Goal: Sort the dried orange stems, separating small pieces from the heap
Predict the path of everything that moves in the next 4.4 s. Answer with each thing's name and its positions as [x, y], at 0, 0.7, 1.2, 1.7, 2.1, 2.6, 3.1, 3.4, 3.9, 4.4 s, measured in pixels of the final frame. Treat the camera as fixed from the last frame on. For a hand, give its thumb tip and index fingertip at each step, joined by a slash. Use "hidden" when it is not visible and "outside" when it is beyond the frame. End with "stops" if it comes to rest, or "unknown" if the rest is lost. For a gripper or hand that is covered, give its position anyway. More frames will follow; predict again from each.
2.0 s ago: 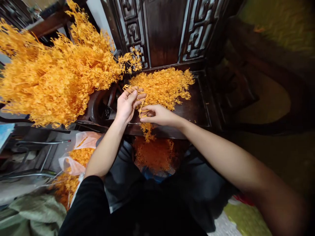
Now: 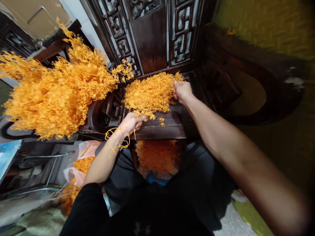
dried orange stem: [126, 131] [131, 124] [134, 129] [131, 132] [132, 137] [125, 130] [124, 128] [128, 130] [132, 136] [130, 130]
left hand: [149, 114]/[146, 120] [153, 113]/[152, 118] [151, 118]/[148, 124] [153, 121]/[147, 129] [153, 123]/[150, 129] [151, 121]/[148, 125] [149, 119]/[146, 123] [153, 125]/[146, 130] [156, 127]/[150, 132] [156, 128]/[151, 131]
right hand: [169, 81]/[168, 87] [152, 88]/[155, 78] [140, 117]/[137, 90] [150, 90]/[149, 85] [143, 103]/[147, 104] [155, 85]/[157, 93] [148, 89]/[152, 90] [143, 113]/[139, 108] [161, 87]/[160, 89] [151, 111]/[151, 111]

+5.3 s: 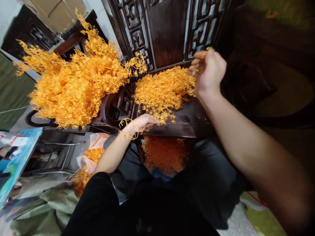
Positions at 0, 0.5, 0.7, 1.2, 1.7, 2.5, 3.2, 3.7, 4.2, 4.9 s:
dried orange stem: [136, 127] [135, 122] [136, 123] [132, 122] [126, 120] [127, 119] [127, 121] [125, 128] [129, 122] [132, 126]
left hand: [162, 121]/[156, 124] [159, 107]/[159, 111] [160, 112]/[159, 116] [154, 109]/[153, 113] [146, 105]/[142, 109] [151, 103]/[145, 108] [152, 109]/[145, 112] [150, 115]/[148, 118] [150, 107]/[150, 111] [155, 112]/[153, 117]
right hand: [202, 53]/[184, 60] [158, 87]/[154, 83] [170, 80]/[169, 84] [155, 88]/[155, 97] unknown

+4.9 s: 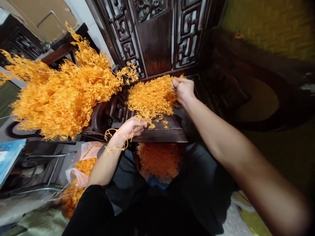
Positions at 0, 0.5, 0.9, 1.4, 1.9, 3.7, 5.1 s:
left hand: [148, 120]/[146, 124] [144, 109]/[143, 113] [146, 118]/[145, 122] [153, 119]/[151, 124] [151, 121]/[148, 126] [155, 123]/[153, 128] [138, 116]/[136, 122]
right hand: [168, 81]/[169, 84] [148, 104]/[147, 107] [170, 99]/[168, 92] [146, 116]/[148, 115] [169, 91]/[168, 86] [165, 94]/[165, 95] [176, 88]/[175, 88]

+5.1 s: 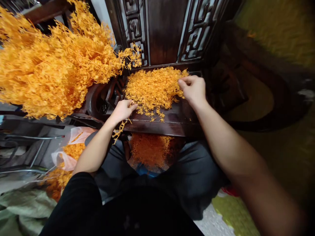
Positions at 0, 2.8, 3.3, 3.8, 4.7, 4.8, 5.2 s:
left hand: [136, 104]/[132, 110] [133, 123]/[135, 124] [121, 112]/[126, 113] [117, 114]/[123, 113] [164, 93]/[163, 74] [168, 98]/[169, 76] [166, 119]/[163, 91]

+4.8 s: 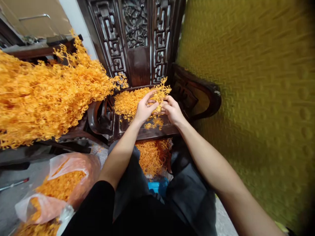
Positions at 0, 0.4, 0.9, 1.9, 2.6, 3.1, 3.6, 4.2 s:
dried orange stem: [158, 102] [159, 102] [142, 110] [156, 120] [171, 125] [163, 125] [168, 120] [166, 117]
left hand: [159, 103]/[156, 90] [162, 116]/[154, 99] [138, 110]/[134, 107] [145, 117]/[139, 114] [138, 110]/[136, 102] [142, 109]/[140, 112] [128, 99]/[129, 100] [139, 111]/[140, 113]
right hand: [159, 105]/[162, 101] [163, 97]/[161, 100] [144, 105]/[143, 109] [151, 112]/[155, 111] [159, 109]/[165, 111] [150, 109]/[155, 113] [158, 105]/[164, 108] [158, 104]/[164, 107]

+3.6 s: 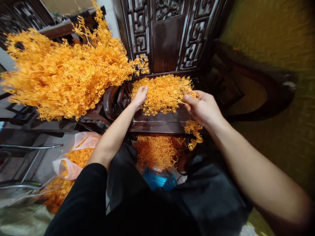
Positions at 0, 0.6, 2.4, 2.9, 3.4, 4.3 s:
dried orange stem: [192, 115] [191, 112] [192, 123] [188, 123] [186, 123] [192, 124]
left hand: [146, 85]/[147, 86] [157, 100]/[158, 103] [146, 95]/[145, 93] [153, 91]/[151, 87] [173, 105]/[177, 104] [149, 94]/[146, 90]
right hand: [182, 94]/[189, 100] [183, 93]/[191, 98] [176, 104]/[186, 110] [174, 108]/[179, 114] [174, 111]/[175, 113] [177, 114]/[176, 106]

